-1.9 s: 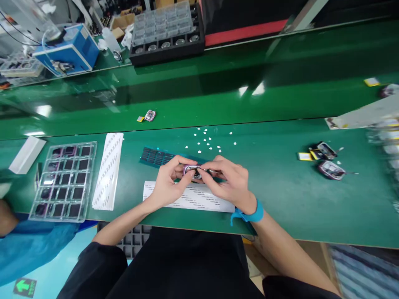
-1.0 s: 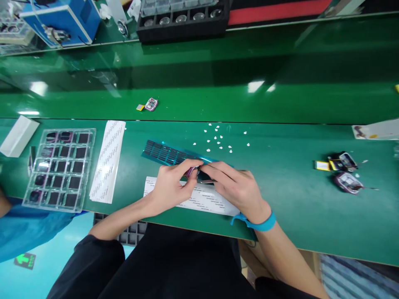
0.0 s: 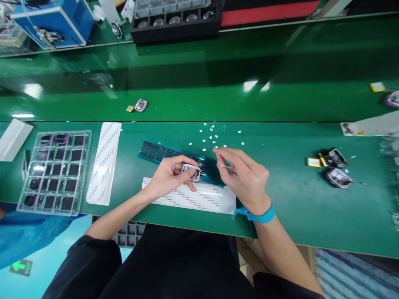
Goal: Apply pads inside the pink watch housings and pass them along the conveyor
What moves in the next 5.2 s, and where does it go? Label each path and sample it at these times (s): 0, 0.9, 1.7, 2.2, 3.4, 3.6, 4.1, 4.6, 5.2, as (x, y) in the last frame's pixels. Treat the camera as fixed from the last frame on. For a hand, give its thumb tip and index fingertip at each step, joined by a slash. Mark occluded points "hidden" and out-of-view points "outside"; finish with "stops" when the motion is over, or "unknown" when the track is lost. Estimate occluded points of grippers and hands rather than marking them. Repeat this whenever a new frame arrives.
pink watch housing with battery: (191, 172) (190, 170) (193, 171) (193, 168) (203, 199) (205, 200) (205, 201) (207, 202) (208, 192)
metal tweezers: (227, 165) (201, 186) (218, 159) (228, 171) (253, 194) (259, 200) (257, 205) (267, 204) (251, 199)
left hand: (201, 172)/(199, 168) (194, 168)/(191, 166) (199, 172)/(194, 169) (194, 168)/(191, 166) (206, 204)/(209, 204) (208, 204)/(213, 202) (206, 203)/(212, 200) (209, 205)/(211, 202) (207, 206)/(221, 188)
right hand: (223, 159)/(209, 153) (204, 172)/(190, 163) (204, 158)/(199, 166) (230, 157)/(212, 169) (240, 187)/(232, 189) (249, 191)/(239, 195) (245, 200)/(235, 203) (255, 199)/(243, 199) (236, 187)/(223, 192)

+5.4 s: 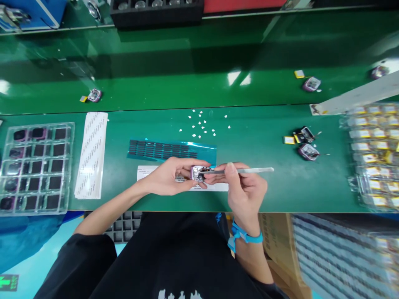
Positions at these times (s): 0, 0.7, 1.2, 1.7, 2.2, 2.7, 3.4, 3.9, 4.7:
pink watch housing with battery: (199, 173) (199, 174) (196, 174) (178, 151) (192, 159) (165, 127) (170, 134) stops
metal tweezers: (239, 171) (237, 173) (241, 179) (218, 156) (216, 163) (230, 132) (204, 172) (201, 175) (207, 167)
left hand: (199, 184)/(211, 168) (200, 187)/(211, 168) (197, 176)/(211, 170) (175, 150)/(181, 151) (188, 163)/(194, 162) (166, 129)/(172, 128) (174, 134)/(163, 143) (175, 136)/(164, 147) (178, 134)/(170, 138)
right hand: (226, 163)/(213, 169) (225, 164)/(212, 169) (226, 171)/(213, 171) (206, 154)/(199, 155) (205, 158)/(194, 157) (214, 126)/(206, 121) (189, 157)/(177, 158) (187, 161)/(175, 164) (189, 158)/(181, 147)

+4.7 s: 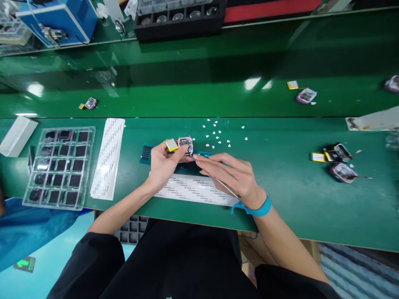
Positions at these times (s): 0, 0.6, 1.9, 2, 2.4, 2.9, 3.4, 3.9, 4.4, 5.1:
pink watch housing with battery: (185, 146) (188, 144) (149, 102) stops
pink watch housing with battery: (306, 96) (306, 96) (249, 104) (231, 114) (187, 165) (185, 158) (188, 158) (190, 164) stops
metal tweezers: (221, 182) (231, 167) hidden hidden hidden (211, 175) (217, 168) (216, 171) (217, 149) (200, 181)
left hand: (192, 145)/(183, 147) (194, 148)/(183, 144) (175, 142)/(179, 144) (174, 143)/(178, 136) (194, 156)/(198, 150) (192, 155)/(196, 152) (194, 156)/(195, 152) (198, 161)/(200, 158) (200, 162)/(199, 157) (196, 163)/(194, 160)
right hand: (202, 169)/(195, 161) (215, 158)/(209, 149) (241, 107)/(245, 102) (225, 119)/(227, 109) (198, 163)/(188, 153) (201, 159)/(195, 157) (204, 156)/(197, 155) (202, 158)/(196, 156) (225, 145)/(215, 129) (208, 164)/(193, 157)

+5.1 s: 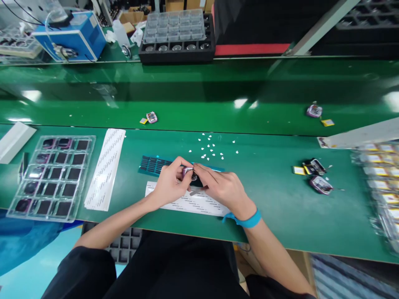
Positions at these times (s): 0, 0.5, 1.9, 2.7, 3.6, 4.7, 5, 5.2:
pink watch housing with battery: (189, 173) (190, 174) (208, 213) (205, 205) (205, 189) stops
metal tweezers: (197, 191) (211, 174) (250, 210) (270, 209) (244, 192) (244, 193) (244, 194) (242, 196)
left hand: (193, 173)/(191, 170) (194, 174)/(190, 174) (211, 214)/(216, 217) (212, 208)/(215, 211) (208, 199)/(215, 180) (207, 199)/(215, 181) (207, 198)/(215, 181) (204, 192)/(215, 182)
right hand: (204, 175)/(190, 168) (196, 168)/(193, 174) (239, 206)/(228, 214) (255, 202)/(243, 205) (227, 186)/(215, 190) stops

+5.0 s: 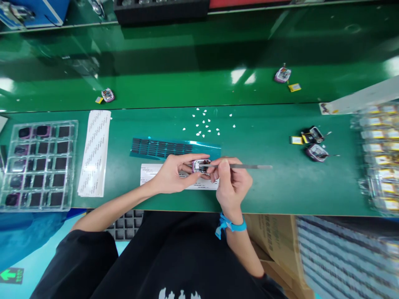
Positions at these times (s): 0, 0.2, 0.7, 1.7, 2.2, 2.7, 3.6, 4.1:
pink watch housing with battery: (201, 166) (200, 166) (191, 151) (194, 160) (184, 141) (180, 139) (183, 144) (184, 142)
metal tweezers: (240, 167) (238, 169) (251, 172) (223, 164) (235, 144) (229, 168) (211, 174) (215, 170)
left hand: (202, 175)/(210, 158) (199, 169)/(211, 158) (189, 152)/(197, 143) (190, 158)/(199, 164) (182, 138)/(187, 140) (180, 138)/(179, 139) (185, 144)/(176, 151) (189, 142)/(181, 144)
right hand: (222, 161)/(210, 166) (221, 162)/(208, 166) (228, 162)/(220, 158) (209, 161)/(200, 159) (221, 129)/(216, 117) (209, 153)/(206, 142) (198, 160)/(182, 159) (199, 159)/(186, 150)

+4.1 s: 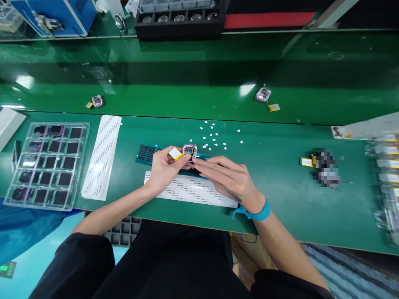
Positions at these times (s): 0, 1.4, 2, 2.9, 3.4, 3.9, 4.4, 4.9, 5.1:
pink watch housing with battery: (190, 152) (137, 99) stops
pink watch housing with battery: (263, 95) (280, 88) (242, 100) (199, 159) (198, 160) (202, 164) stops
metal tweezers: (221, 187) (261, 136) (268, 150) (221, 172) (224, 168) (219, 175) (218, 174) (207, 184) (212, 183)
left hand: (197, 155)/(187, 155) (262, 91)/(247, 99) (236, 104)/(219, 104) (201, 157)/(207, 154) (200, 159)/(202, 157) (208, 163)/(207, 162) (202, 161)/(201, 156) (202, 163)/(199, 163) (202, 162)/(198, 165)
right hand: (205, 173)/(193, 164) (258, 125)/(250, 113) (253, 140)/(256, 126) (208, 160)/(205, 159) (211, 161)/(202, 160) (220, 161)/(205, 156) (221, 162)/(204, 158) (213, 169)/(199, 160) (212, 168)/(199, 159)

